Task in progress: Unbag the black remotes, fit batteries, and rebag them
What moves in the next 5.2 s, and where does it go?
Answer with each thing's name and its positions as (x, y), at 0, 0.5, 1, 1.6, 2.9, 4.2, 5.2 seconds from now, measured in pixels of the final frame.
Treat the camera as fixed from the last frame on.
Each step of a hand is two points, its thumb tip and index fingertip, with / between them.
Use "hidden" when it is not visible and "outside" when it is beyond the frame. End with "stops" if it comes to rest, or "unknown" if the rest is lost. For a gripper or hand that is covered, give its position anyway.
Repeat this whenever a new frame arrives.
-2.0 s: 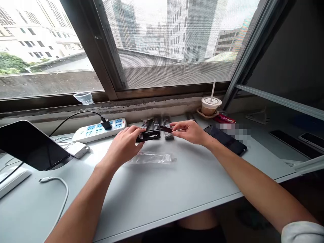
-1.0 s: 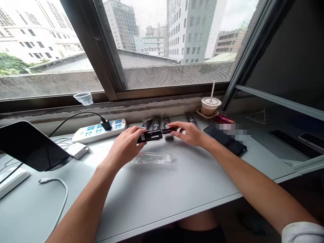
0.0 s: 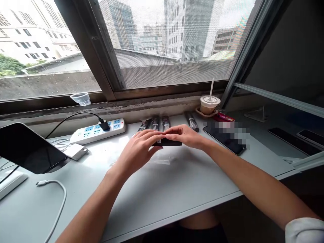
black remote control: (163, 141) (174, 126) (173, 129) (170, 132) (166, 176) (168, 167) (178, 123)
clear plastic sleeve: (157, 161) (158, 157) (154, 148) (143, 177) (166, 177) (167, 168) (178, 123)
left hand: (162, 146)/(167, 136) (155, 165)/(160, 147) (158, 160)/(159, 140) (167, 155)/(165, 136) (161, 136)/(157, 131) (166, 145)/(161, 140) (161, 139)/(160, 140)
right hand: (166, 137)/(162, 137) (174, 129)/(185, 107) (172, 131)/(180, 110) (166, 139)/(181, 115) (163, 141)/(167, 136) (163, 148)/(163, 139) (165, 121)/(170, 117)

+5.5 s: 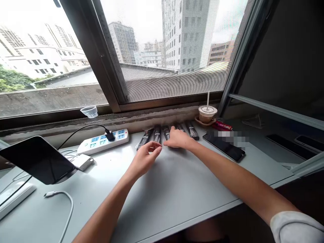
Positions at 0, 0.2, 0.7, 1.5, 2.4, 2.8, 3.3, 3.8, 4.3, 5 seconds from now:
black remote control: (167, 134) (171, 133) (176, 128) (176, 147) (186, 137) (181, 138) (179, 144) (178, 148) (159, 146) (158, 148)
clear plastic sleeve: (167, 134) (171, 133) (178, 127) (143, 141) (149, 152) (163, 162) stops
dark battery cover: hidden hidden hidden hidden hidden hidden hidden hidden (180, 138) (175, 142)
left hand: (164, 147)/(163, 149) (164, 145)/(161, 144) (156, 139)/(154, 134) (119, 123)/(115, 120) (152, 159)/(157, 150) (163, 167)/(167, 154) (163, 153)/(172, 143) (161, 153)/(170, 145) (150, 150)/(151, 140) (150, 154)/(151, 144)
right hand: (165, 146)/(170, 135) (165, 140)/(170, 139) (175, 132)/(174, 131) (174, 156)/(166, 154) (182, 131)/(182, 131) (173, 147)/(168, 139) (170, 151)/(166, 146) (171, 151)/(167, 148) (177, 138)/(174, 137) (178, 148)/(171, 137)

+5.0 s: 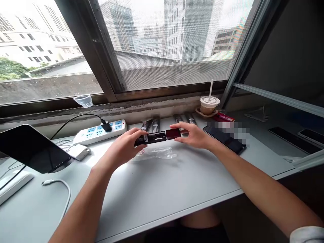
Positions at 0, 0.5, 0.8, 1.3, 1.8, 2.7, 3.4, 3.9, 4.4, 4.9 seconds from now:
black remote control: (151, 138) (151, 138) (151, 139) (157, 139) (162, 140) (167, 141) (177, 127) (176, 128) (171, 136) (169, 155)
clear plastic sleeve: (155, 154) (155, 154) (155, 154) (155, 154) (155, 154) (155, 154) (156, 155) (150, 161) (148, 180) (172, 187)
dark battery cover: (173, 134) (173, 134) (174, 134) (172, 138) (176, 138) (176, 143) hidden hidden hidden hidden
left hand: (146, 145)/(147, 135) (147, 145)/(148, 135) (148, 145)/(149, 136) (151, 144)/(155, 135) (157, 146)/(163, 136) (164, 147)/(172, 140) (156, 161)/(160, 146) (166, 158)/(164, 138) (168, 149)/(166, 137) (167, 141)/(167, 146)
right hand: (176, 140)/(169, 128) (176, 139)/(169, 127) (176, 138)/(169, 128) (173, 131)/(168, 134) (175, 127)/(172, 136) (170, 136)/(167, 141) (178, 128)/(186, 108) (174, 129)/(187, 111) (169, 140)/(177, 116) (169, 137)/(167, 131)

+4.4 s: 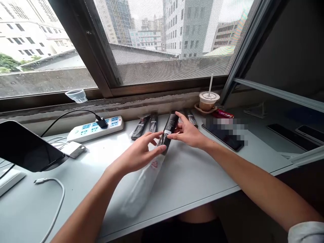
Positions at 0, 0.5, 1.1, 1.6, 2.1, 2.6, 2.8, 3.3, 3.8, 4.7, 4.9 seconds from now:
black remote control: (169, 132) (168, 152) (170, 176) (169, 176) (172, 178) (169, 166) (173, 175) (173, 166) (174, 159) (171, 119) (171, 119)
clear plastic sleeve: (144, 179) (169, 186) (170, 185) (168, 182) (171, 184) (168, 169) (172, 177) (172, 165) (173, 159) (171, 119) (171, 119)
left hand: (165, 146)/(164, 133) (165, 138)/(164, 143) (166, 138)/(161, 143) (162, 137)/(156, 129) (167, 139)/(161, 129) (163, 133)/(163, 137) (164, 135)/(163, 140) (163, 138)/(163, 135) (165, 138)/(161, 139) (165, 115)/(164, 116) (161, 128)/(154, 124)
right hand: (167, 137)/(175, 112) (167, 133)/(164, 128) (165, 138)/(170, 142) (167, 141)/(166, 148) (166, 140)/(166, 142) (167, 134)/(164, 141) (167, 136)/(164, 143) (167, 134)/(162, 137) (168, 138)/(167, 136) (172, 126)/(171, 126) (173, 126)/(171, 127)

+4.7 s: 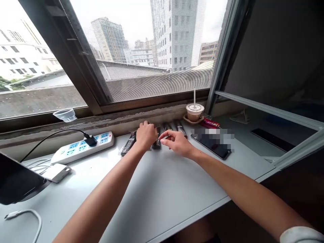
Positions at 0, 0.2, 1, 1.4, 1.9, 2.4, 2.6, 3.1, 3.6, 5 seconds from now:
black remote control: (147, 138) (144, 137) (131, 131) (144, 148) (149, 157) (161, 136) (171, 131) (159, 136) (147, 146) (131, 147)
clear plastic sleeve: (147, 138) (144, 137) (133, 133) (131, 139) (134, 159) (128, 159) (127, 163) (141, 172) stops
left hand: (155, 129)/(155, 130) (151, 143)/(145, 139) (111, 117)/(111, 113) (105, 115)/(106, 112) (139, 164)/(146, 154) (130, 166)/(131, 166) (129, 166)/(134, 162) (141, 170)/(146, 159) (146, 156)/(154, 147) (126, 153)/(130, 142)
right hand: (160, 141)/(159, 141) (160, 140)/(159, 141) (161, 133)/(157, 139) (157, 150)/(152, 150) (158, 164)/(152, 153) (167, 129)/(169, 129) (175, 121)/(176, 122) (161, 149)/(160, 142) (153, 153)/(156, 148) (161, 144)/(159, 143)

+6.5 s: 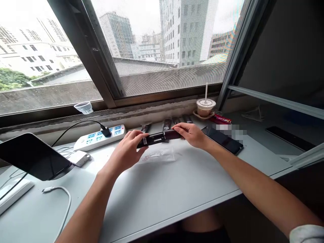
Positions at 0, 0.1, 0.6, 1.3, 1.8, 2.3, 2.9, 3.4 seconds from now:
black remote control: (151, 140) (152, 140) (160, 144) (163, 143) (177, 128) (178, 130) (172, 134) (169, 149)
clear plastic sleeve: (160, 157) (160, 157) (160, 157) (160, 157) (160, 157) (160, 150) (151, 170) (169, 190)
dark battery cover: (172, 134) (172, 136) (171, 143) (172, 144) hidden hidden hidden hidden
left hand: (146, 146)/(149, 135) (147, 146)/(151, 136) (157, 150)/(165, 138) (161, 148)/(168, 138) (156, 160)/(162, 146) (157, 156)/(162, 143) (168, 158)/(169, 139) (165, 145)/(165, 150)
right hand: (175, 128)/(172, 131) (175, 127)/(172, 131) (170, 135)/(168, 140) (168, 138)/(163, 137) (176, 134)/(187, 109) (175, 135)/(186, 109) (169, 141)/(184, 115) (170, 143)/(167, 125)

